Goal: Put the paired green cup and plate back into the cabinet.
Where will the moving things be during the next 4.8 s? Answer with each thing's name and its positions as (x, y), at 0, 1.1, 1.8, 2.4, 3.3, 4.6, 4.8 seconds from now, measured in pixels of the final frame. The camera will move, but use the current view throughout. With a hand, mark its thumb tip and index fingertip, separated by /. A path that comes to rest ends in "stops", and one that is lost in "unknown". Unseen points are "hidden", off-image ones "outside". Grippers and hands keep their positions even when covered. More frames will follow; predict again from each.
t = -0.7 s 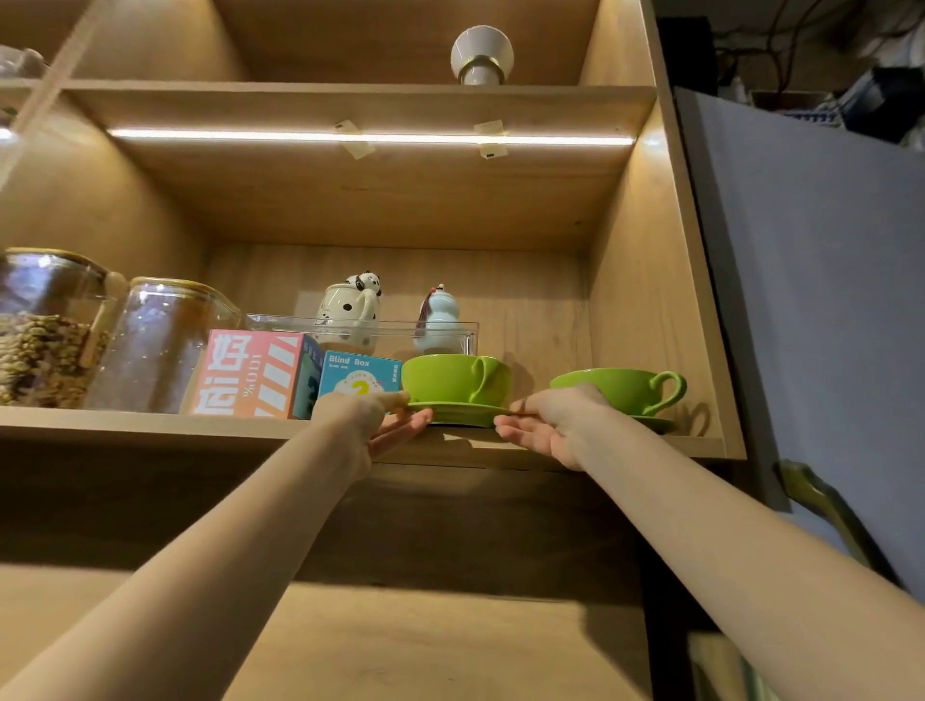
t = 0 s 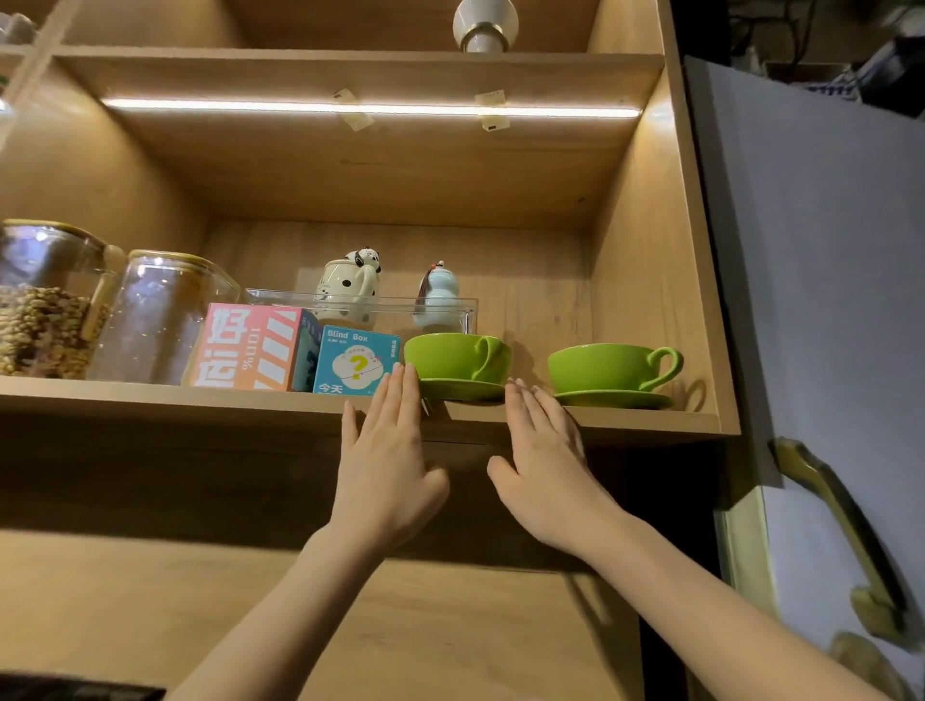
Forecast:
left hand: (438, 449)/(406, 348) (442, 436)/(426, 357) (478, 441)/(441, 357) (478, 447)/(451, 358) (612, 428)/(581, 380) (636, 474)/(613, 376) (650, 481)/(617, 373)
right hand: (489, 443)/(507, 368) (490, 429)/(500, 387) (491, 421)/(499, 419) (507, 436)/(505, 396) (651, 434)/(644, 370) (659, 443)/(662, 378) (656, 442)/(662, 375)

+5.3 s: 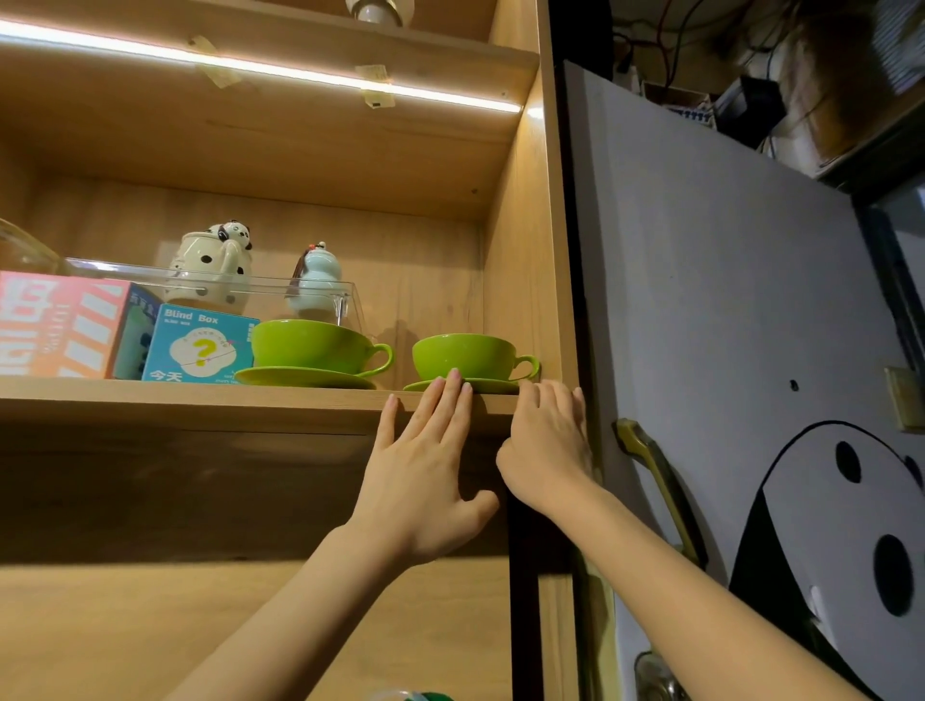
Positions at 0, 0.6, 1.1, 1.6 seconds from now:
left hand: (496, 483)/(472, 369) (329, 427)/(279, 315) (282, 450)/(252, 345) (292, 461)/(258, 349)
right hand: (513, 429)/(518, 370) (401, 399)/(408, 308) (336, 437)/(351, 348) (341, 435)/(361, 353)

